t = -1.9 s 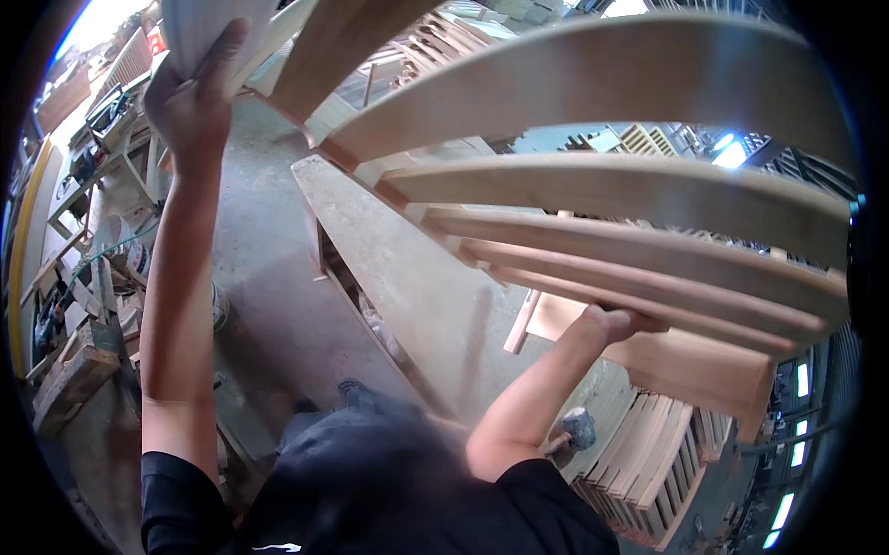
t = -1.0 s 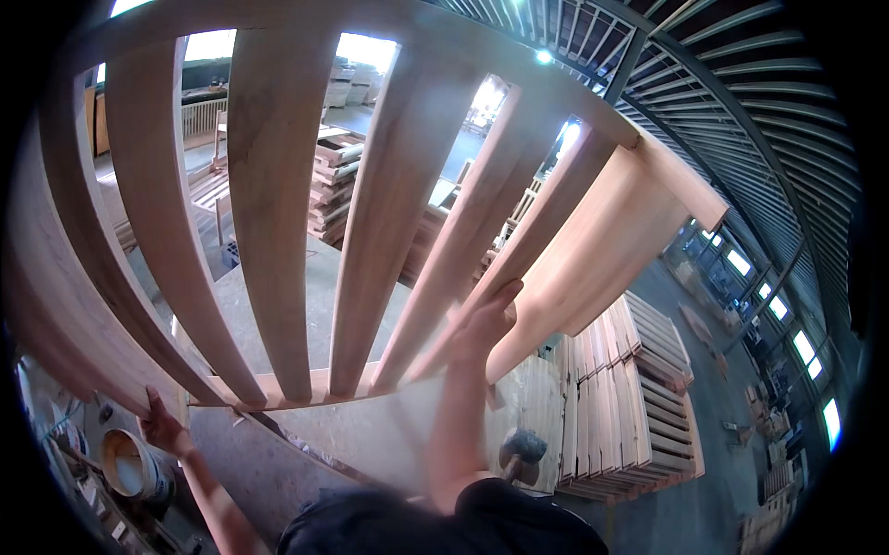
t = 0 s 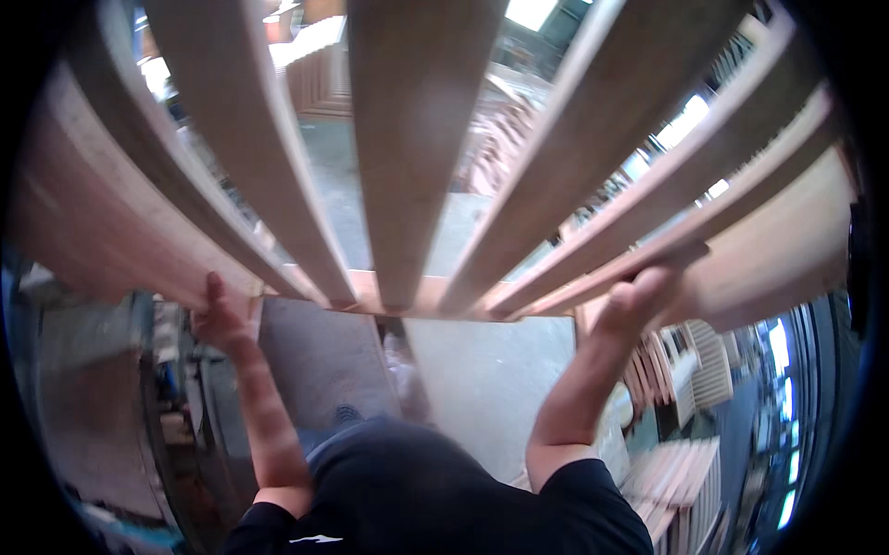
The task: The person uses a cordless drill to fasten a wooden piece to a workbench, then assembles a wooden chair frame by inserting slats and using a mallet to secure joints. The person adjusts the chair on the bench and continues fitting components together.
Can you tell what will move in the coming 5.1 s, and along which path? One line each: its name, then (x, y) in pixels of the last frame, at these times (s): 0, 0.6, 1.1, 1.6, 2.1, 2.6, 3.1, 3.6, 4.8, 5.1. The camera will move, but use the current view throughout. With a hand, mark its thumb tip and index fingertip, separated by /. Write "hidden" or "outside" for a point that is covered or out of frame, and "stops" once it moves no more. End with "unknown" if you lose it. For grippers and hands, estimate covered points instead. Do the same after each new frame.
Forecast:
left hand: (213, 273)/(209, 282) (62, 444)/(67, 444) unknown
right hand: (687, 263)/(684, 230) outside unknown

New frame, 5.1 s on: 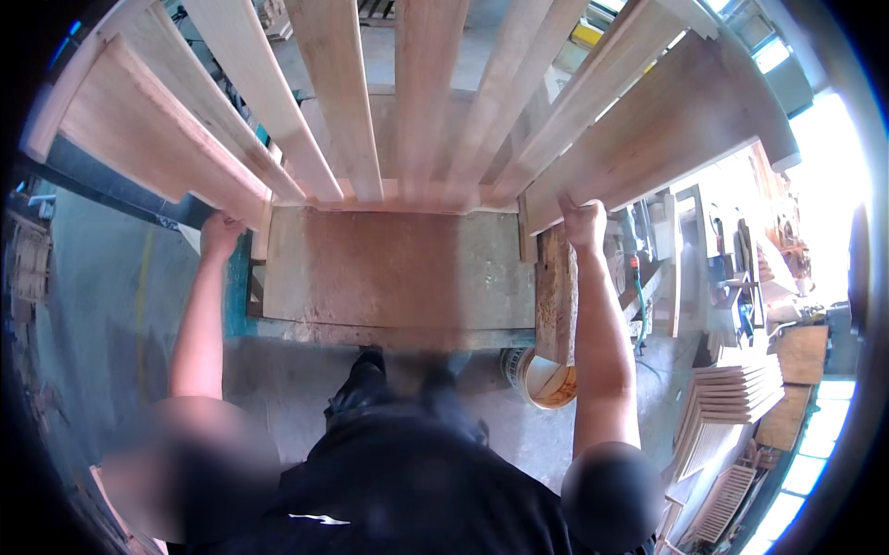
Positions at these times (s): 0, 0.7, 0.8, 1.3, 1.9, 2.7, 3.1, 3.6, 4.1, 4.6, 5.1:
slatted wooden chair frame: (431, 83) (426, 91) (402, 84) (394, 78) (440, 102) (422, 114) (424, 118) (390, 127) (432, 142) (415, 142) (385, 139)
left hand: (244, 218)/(239, 214) (268, 259)/(249, 205) (266, 261)/(250, 206) (266, 259)/(252, 211) (260, 259)/(246, 212) (250, 256)/(241, 211) (259, 255)/(249, 211) stops
right hand: (562, 196)/(572, 206) (299, 209)/(310, 178) (277, 187)/(294, 163) (284, 176)/(298, 168) (554, 236)/(577, 237) (554, 219)/(560, 219) (559, 222)/(570, 223) (568, 212)/(582, 210) (562, 209)/(574, 215) (564, 210)/(582, 218) (564, 209)/(577, 209)

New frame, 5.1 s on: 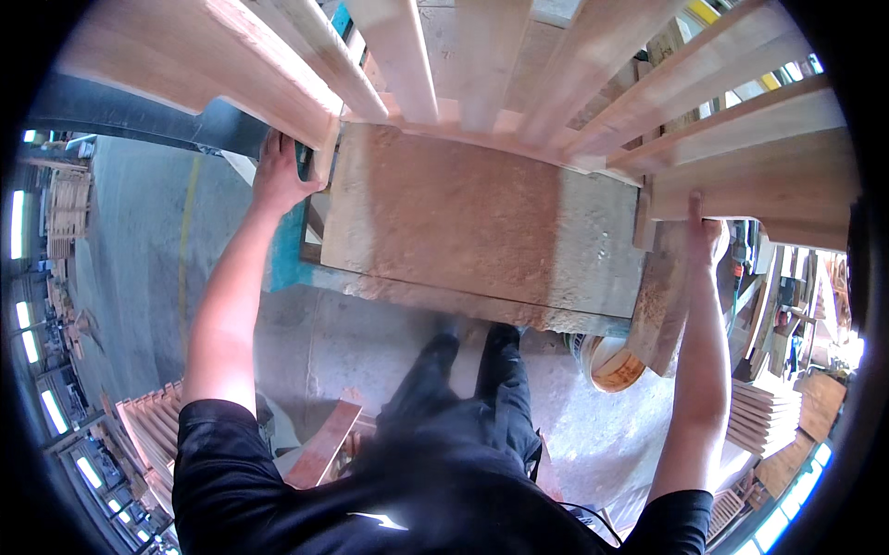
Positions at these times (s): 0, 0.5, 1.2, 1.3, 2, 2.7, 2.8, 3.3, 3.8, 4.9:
slatted wooden chair frame: (500, 55) (530, 63) (510, 35) (509, 35) (512, 44) (495, 45) (496, 45) (504, 73) (501, 39) (466, 26)
left hand: (319, 179)/(288, 125) (612, 217)/(640, 202) (675, 168)/(672, 164) (670, 164)/(665, 159) (674, 166)/(670, 158) (673, 158)/(673, 149) (669, 157)/(669, 147) (679, 174)/(689, 173) (319, 163)/(288, 153) (332, 146)/(307, 115)
right hand: (693, 192)/(701, 194) (683, 190)/(690, 193) (682, 190)/(685, 201) (683, 191)/(686, 202) (685, 195)/(687, 201) (681, 188)/(686, 197) (682, 190)/(687, 198) (683, 186)/(690, 197) (694, 188)/(706, 193) (361, 77)/(371, 100)

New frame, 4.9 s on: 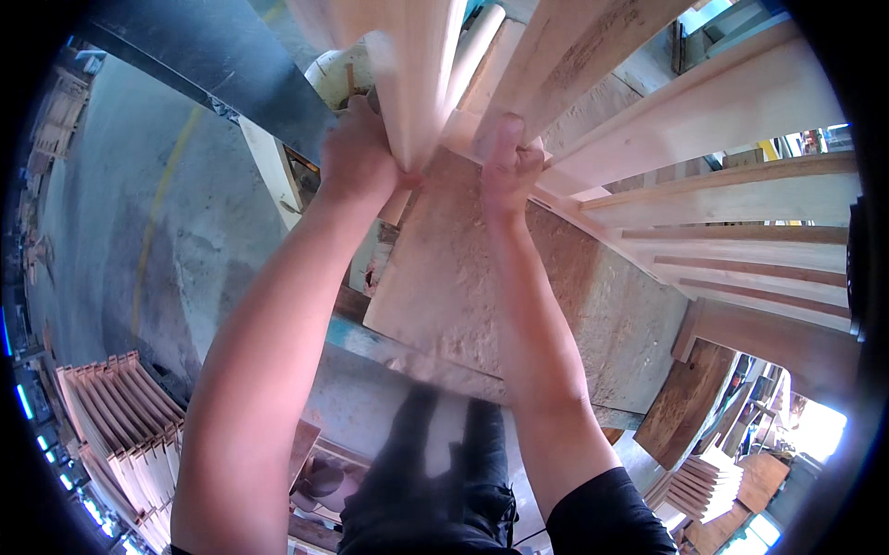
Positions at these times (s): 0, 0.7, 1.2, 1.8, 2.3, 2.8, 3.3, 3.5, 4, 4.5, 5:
slatted wooden chair frame: (653, 118) (659, 127) (656, 129) (670, 147) (689, 194) (649, 137) (682, 165) (723, 202) (751, 234) stops
left hand: (410, 174)/(387, 118) (418, 163)/(394, 91) (412, 175)/(376, 90) (409, 181)/(407, 119) (409, 181)/(394, 123) (411, 176)/(403, 121) (413, 175)/(409, 119) (398, 174)/(388, 124) (338, 255)/(319, 157) (333, 262)/(324, 166) (353, 260)/(331, 171)
right hand: (517, 114)/(496, 141) (521, 114)/(501, 131) (513, 114)/(494, 124) (498, 125)/(505, 124) (480, 116)/(484, 128) (480, 118)/(484, 127) (470, 134)/(476, 134) (496, 297)/(514, 252) (708, 362)/(724, 356) (717, 358)/(719, 359) (714, 356)/(719, 359)

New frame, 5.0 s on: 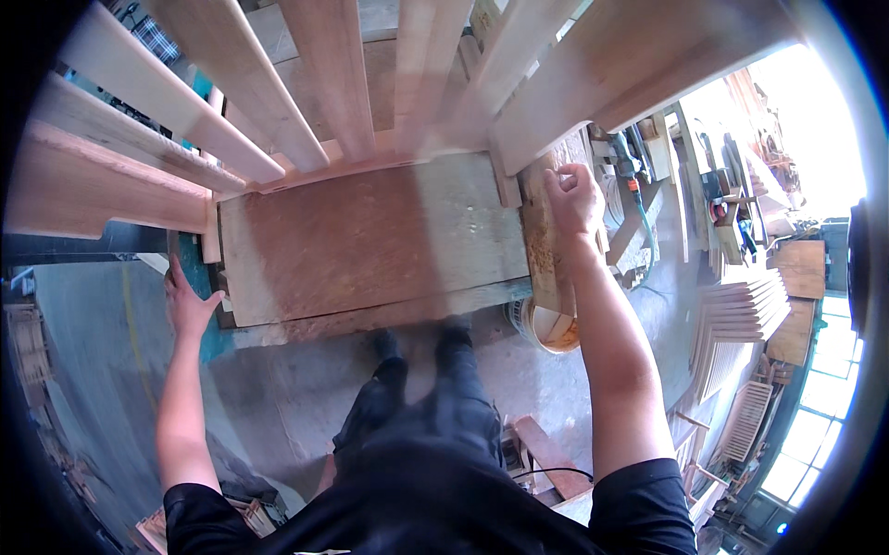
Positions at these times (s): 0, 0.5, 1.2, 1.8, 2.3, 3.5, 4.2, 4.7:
right hand: (547, 175)/(561, 175) (546, 174)/(560, 174) (545, 174)/(559, 173) (544, 174)/(558, 173) (542, 174)/(556, 173) (540, 175)/(553, 175) (538, 175)/(552, 174) (583, 206)/(587, 205)

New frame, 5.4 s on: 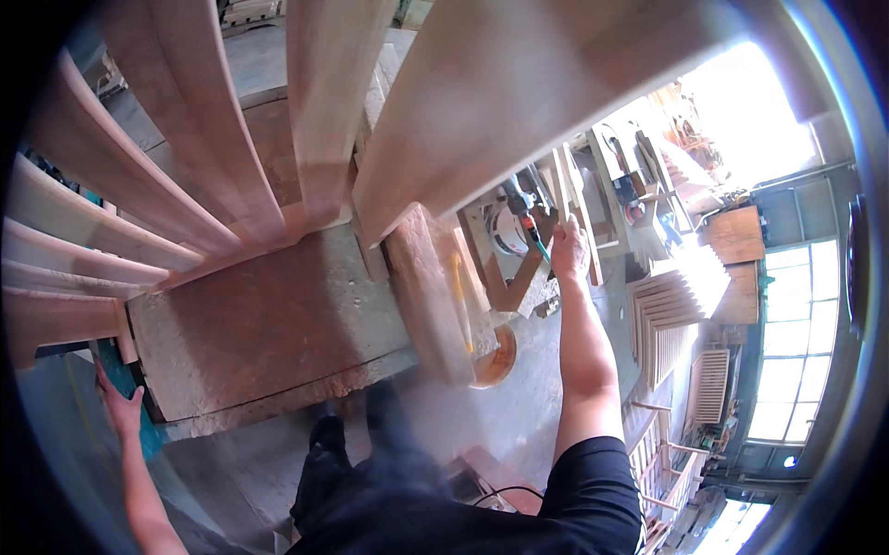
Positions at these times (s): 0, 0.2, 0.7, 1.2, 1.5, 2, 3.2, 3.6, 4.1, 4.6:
slatted wooden chair frame: (208, 125) (208, 125) (208, 125) (215, 105) (231, 82) (218, 86) (233, 73) stops
left hand: (133, 390)/(97, 359) (134, 396)/(98, 367) (141, 390)/(98, 363) (142, 376)/(97, 362) (141, 377)/(98, 363) (127, 369)/(92, 364) (53, 298)/(55, 298) (56, 290)/(58, 290) stops
right hand: (557, 228)/(569, 219) (564, 235)/(572, 217) (485, 203)/(490, 136) (489, 114)/(498, 104) (500, 121)/(497, 114) (481, 129)/(469, 112) (490, 112)/(501, 95) (502, 113)/(508, 100) (507, 105)/(498, 103) (488, 127)/(488, 128)

